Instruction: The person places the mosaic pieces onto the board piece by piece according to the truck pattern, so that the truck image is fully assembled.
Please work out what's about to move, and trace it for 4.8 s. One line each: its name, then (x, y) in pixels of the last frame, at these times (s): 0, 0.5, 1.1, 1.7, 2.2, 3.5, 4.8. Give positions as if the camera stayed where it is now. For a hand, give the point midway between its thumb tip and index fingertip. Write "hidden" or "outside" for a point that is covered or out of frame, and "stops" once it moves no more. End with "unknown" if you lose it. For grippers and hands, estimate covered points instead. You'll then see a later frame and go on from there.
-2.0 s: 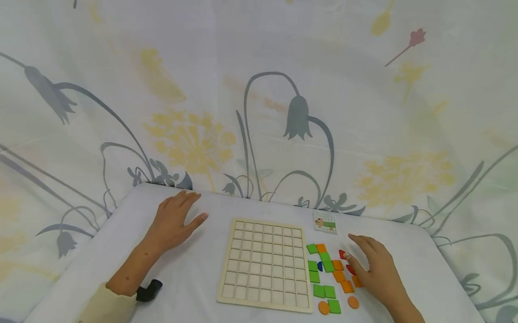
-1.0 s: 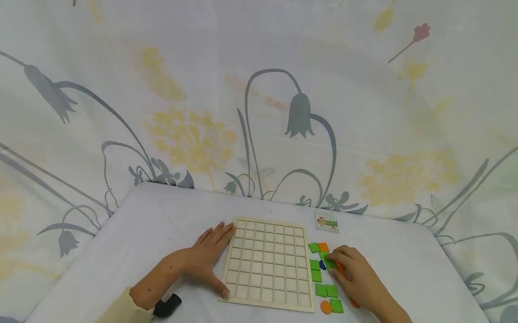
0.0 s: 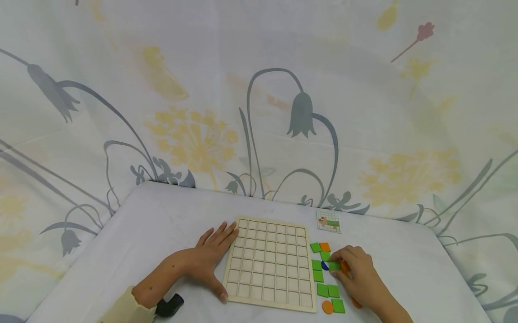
green square tile: (333, 266) (320, 265) (305, 264) (304, 274) stops
green square tile: (316, 248) (316, 248) (316, 248) (316, 248) (316, 248) (305, 253) (293, 272)
right hand: (331, 265) (319, 266) (304, 261) (303, 268) (319, 244) (307, 251) (314, 259)

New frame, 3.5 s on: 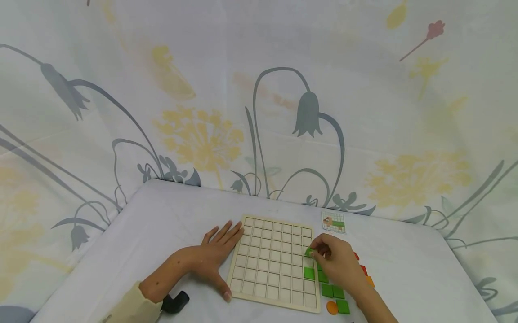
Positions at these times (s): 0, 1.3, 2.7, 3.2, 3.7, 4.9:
green square tile: (310, 253) (297, 271) stops
green square tile: hidden (322, 266) (308, 265) (290, 263) (287, 269) (286, 269)
right hand: (312, 251) (319, 260) (309, 261) (293, 261) (289, 265) (337, 260)

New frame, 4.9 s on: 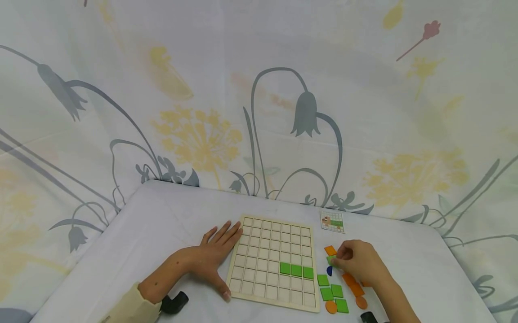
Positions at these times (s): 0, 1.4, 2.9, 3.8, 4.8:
green square tile: (331, 260) (302, 257) (274, 266) stops
green square tile: (323, 280) (323, 280) hidden (322, 280) (313, 263)
right hand: (335, 260) (306, 254) (284, 256) (323, 279) (317, 259)

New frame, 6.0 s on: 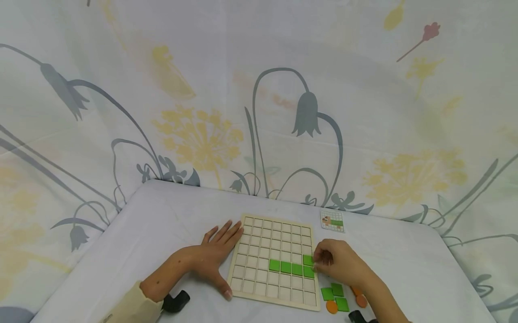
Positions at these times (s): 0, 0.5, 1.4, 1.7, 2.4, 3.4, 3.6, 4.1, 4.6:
green square tile: (327, 294) (327, 293) (324, 282) (325, 283) (303, 258) stops
right hand: (315, 263) (328, 289) (323, 282) (323, 283) (306, 255) (299, 254) (303, 255) (325, 267) (339, 291)

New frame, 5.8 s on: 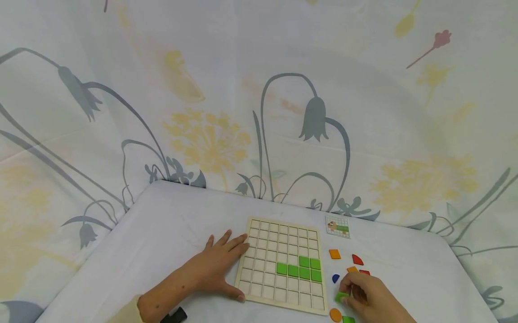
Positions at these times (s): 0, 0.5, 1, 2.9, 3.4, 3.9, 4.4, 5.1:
green square tile: (342, 297) (320, 271) (296, 255) (293, 259) stops
green square tile: (349, 319) (349, 319) hidden (349, 318) (322, 288) (290, 260) (282, 255) (282, 257)
right hand: (341, 294) (321, 267) (298, 250) (343, 316) (323, 285) (292, 256) (284, 252) (313, 260)

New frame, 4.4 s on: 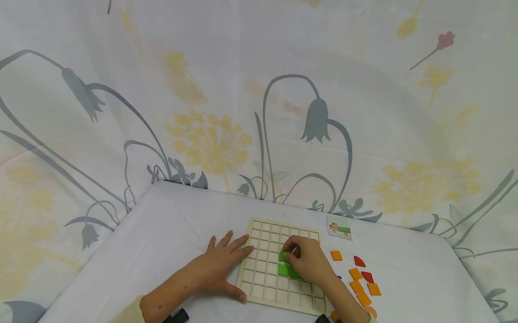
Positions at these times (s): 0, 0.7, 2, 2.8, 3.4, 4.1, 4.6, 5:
orange square tile: (363, 299) hidden (362, 296) (363, 299) (309, 279) (274, 261) (272, 267) (272, 268)
right hand: (286, 253) (314, 262) (361, 296) (358, 297) (309, 276) (276, 258) (272, 264) (290, 266)

